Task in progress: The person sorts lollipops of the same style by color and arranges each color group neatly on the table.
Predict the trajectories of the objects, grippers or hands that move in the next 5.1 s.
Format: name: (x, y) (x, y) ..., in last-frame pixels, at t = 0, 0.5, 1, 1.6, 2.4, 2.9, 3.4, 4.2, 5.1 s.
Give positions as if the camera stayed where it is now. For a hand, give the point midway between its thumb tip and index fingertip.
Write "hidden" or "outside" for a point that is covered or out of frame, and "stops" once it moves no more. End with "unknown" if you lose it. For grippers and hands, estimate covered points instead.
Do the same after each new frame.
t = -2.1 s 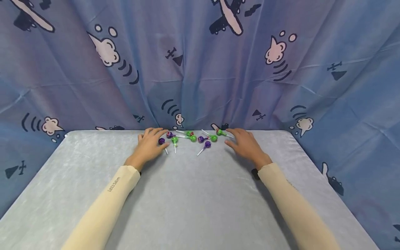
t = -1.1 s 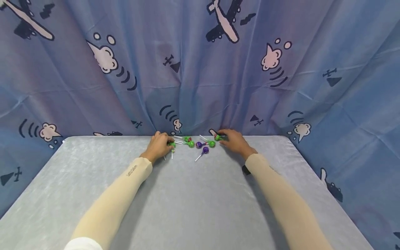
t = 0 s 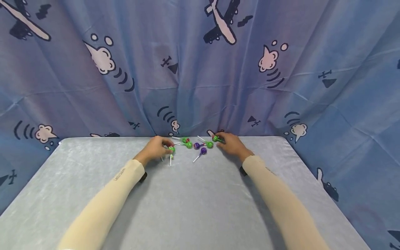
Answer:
green lollipop: (172, 151) (155, 159) (159, 157) (155, 161) stops
green lollipop: (216, 138) (216, 138) (216, 138) (216, 139) (218, 141) (220, 142) (220, 143) (187, 150) (166, 160)
left hand: (180, 149) (165, 156) (167, 154) (165, 159) stops
right hand: (223, 139) (223, 140) (223, 140) (224, 140) (223, 140) (225, 141) (225, 141) (193, 149) (173, 159)

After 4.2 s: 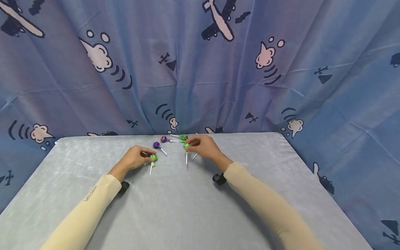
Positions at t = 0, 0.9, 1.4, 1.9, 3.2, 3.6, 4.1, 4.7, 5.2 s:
green lollipop: (186, 147) (165, 158) stops
right hand: (192, 146) (172, 157) (173, 158) (172, 158) (174, 156) (193, 144) (217, 140) (215, 141) (220, 141)

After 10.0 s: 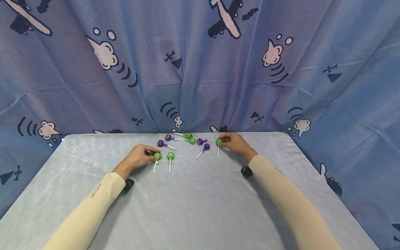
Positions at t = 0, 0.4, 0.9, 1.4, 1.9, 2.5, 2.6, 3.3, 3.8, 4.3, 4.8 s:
green lollipop: (219, 143) (218, 142) (216, 142) (206, 144) (194, 151) (188, 152) (187, 152) (185, 154) stops
right hand: (225, 142) (225, 141) (221, 140) (212, 143) (200, 149) (194, 151) (193, 152) (191, 153) stops

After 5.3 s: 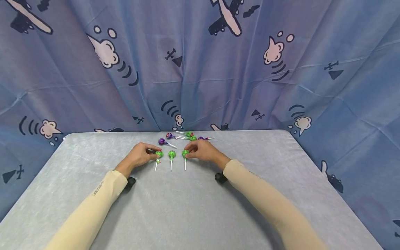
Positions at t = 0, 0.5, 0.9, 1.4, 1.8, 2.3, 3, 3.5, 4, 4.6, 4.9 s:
right hand: (192, 154) (193, 151) (198, 141) (201, 137) (199, 138) (199, 139) (199, 139) (200, 138) (201, 136) (204, 138) (205, 139)

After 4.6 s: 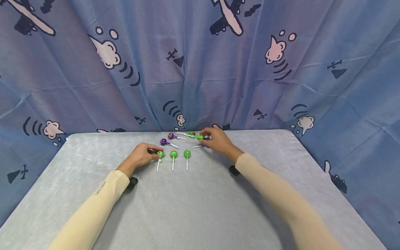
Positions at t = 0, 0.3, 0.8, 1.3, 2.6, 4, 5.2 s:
green lollipop: (199, 138) (200, 139) (202, 140) (205, 142) (208, 154) stops
right hand: (206, 138) (206, 139) (208, 141) (211, 143) (214, 155) stops

